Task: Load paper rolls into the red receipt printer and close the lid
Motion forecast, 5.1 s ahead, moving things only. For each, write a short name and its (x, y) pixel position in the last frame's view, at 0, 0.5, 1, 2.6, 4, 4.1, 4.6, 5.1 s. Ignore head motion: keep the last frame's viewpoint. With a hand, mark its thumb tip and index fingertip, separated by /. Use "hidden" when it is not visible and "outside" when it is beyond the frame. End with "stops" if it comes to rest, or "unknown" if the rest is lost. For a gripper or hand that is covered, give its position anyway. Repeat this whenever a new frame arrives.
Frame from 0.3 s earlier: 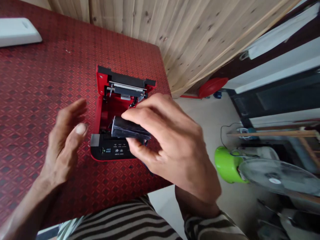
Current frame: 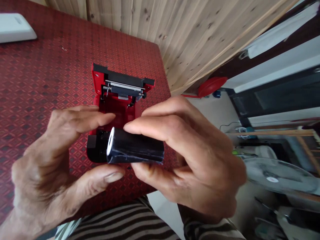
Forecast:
red receipt printer with black lid: (118, 110) (118, 110) (118, 110) (118, 110) (118, 110) (118, 110) (136, 129) (128, 126)
black-wrapped paper roll: (135, 147) (132, 159) (144, 147) (108, 123) (118, 123) (118, 123) hidden hidden
left hand: (113, 164)/(110, 114) (116, 163)/(110, 134) (121, 171)/(116, 137) (111, 168)/(111, 152) (74, 75)/(67, 53) (100, 57)/(76, 25) (112, 109)/(109, 87) (111, 125)/(105, 99)
right hand: (133, 147)/(119, 128) (125, 183)/(125, 145) (152, 169)/(153, 140) (113, 122)/(111, 123) (127, 148)/(118, 146) (128, 151)/(121, 149) (129, 155)/(123, 155) (128, 150)/(122, 149)

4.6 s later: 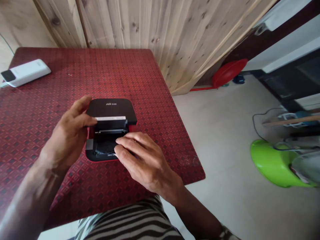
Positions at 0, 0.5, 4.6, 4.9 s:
red receipt printer with black lid: (110, 127) (111, 127) (109, 120) (109, 120)
black-wrapped paper roll: hidden hidden (119, 130) (106, 123)
left hand: (99, 115)/(98, 98) (103, 128)/(99, 108) (89, 128)/(96, 114) (87, 126)/(95, 114)
right hand: (120, 152)/(115, 153) (119, 148)/(114, 148) (122, 135)/(113, 126) (111, 120)/(108, 125)

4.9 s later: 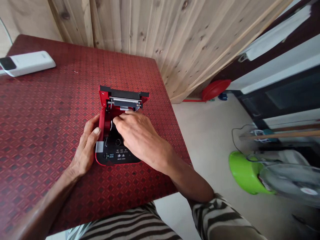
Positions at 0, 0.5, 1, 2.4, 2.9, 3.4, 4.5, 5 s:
red receipt printer with black lid: (119, 123) (119, 123) (119, 123) (123, 133) (121, 133) (123, 132) (120, 125) (120, 125)
black-wrapped paper roll: (116, 127) (117, 128) (123, 129) hidden hidden hidden (114, 128) (112, 125)
left hand: (98, 128)/(103, 115) (97, 127)/(103, 115) (75, 90)/(95, 96) (103, 138)/(102, 119) (104, 141)/(101, 122) (105, 140)/(104, 121) (101, 117)/(100, 105) (103, 122)/(103, 111)
right hand: (122, 124)/(117, 128) (125, 127)/(114, 129) (129, 145)/(122, 150) unknown

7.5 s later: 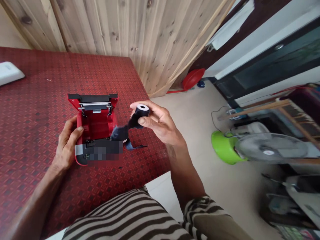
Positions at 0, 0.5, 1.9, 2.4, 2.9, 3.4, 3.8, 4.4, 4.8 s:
black-wrapped paper roll: (139, 115) (87, 143) (92, 133) (98, 130) (98, 130) hidden hidden hidden hidden
right hand: (135, 120)/(131, 108) (86, 170)/(94, 134) (97, 128)/(95, 131) (97, 148)/(97, 148) (105, 149)/(99, 148) (107, 149)/(100, 149) (107, 151)/(101, 148) (116, 149)/(110, 145) (138, 131)/(134, 130)

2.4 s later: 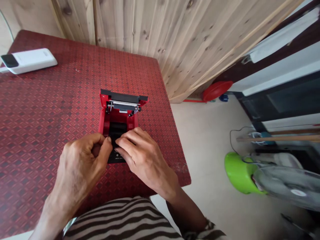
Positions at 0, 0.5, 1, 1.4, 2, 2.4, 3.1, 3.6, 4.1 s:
red receipt printer with black lid: (120, 122) (118, 127) (119, 131) (120, 130) (118, 133) (119, 134) (119, 126) stops
black-wrapped paper roll: (118, 129) (118, 129) hidden hidden hidden hidden (112, 130) (121, 132) (168, 120)
left hand: (108, 140)/(100, 159) (103, 82)/(106, 85) (110, 131)/(109, 117) (111, 132)/(109, 117) (103, 146)/(103, 123) (105, 145)/(107, 124) (92, 120)/(97, 113) (91, 121)/(100, 115) (92, 121)/(100, 116)
right hand: (117, 149)/(116, 148) (126, 152)/(119, 149) (127, 153)/(120, 151) (126, 154)/(120, 149) (138, 155)/(133, 150) (163, 140)/(159, 138) (115, 123)/(113, 127) (121, 133)/(115, 126) (163, 120)/(166, 114)

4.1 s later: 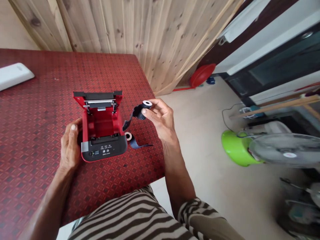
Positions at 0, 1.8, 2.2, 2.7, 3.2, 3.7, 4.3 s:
black-wrapped paper roll: (143, 110) (129, 116) stops
black-wrapped paper roll: (129, 138) (99, 127) (99, 126) (96, 132) (101, 127) hidden hidden
right hand: (140, 111)/(143, 106) (104, 127)/(100, 130) (103, 125)/(100, 128) (105, 134)/(92, 135) (108, 143)/(106, 145) (108, 144)/(106, 146) (111, 145)/(106, 147)

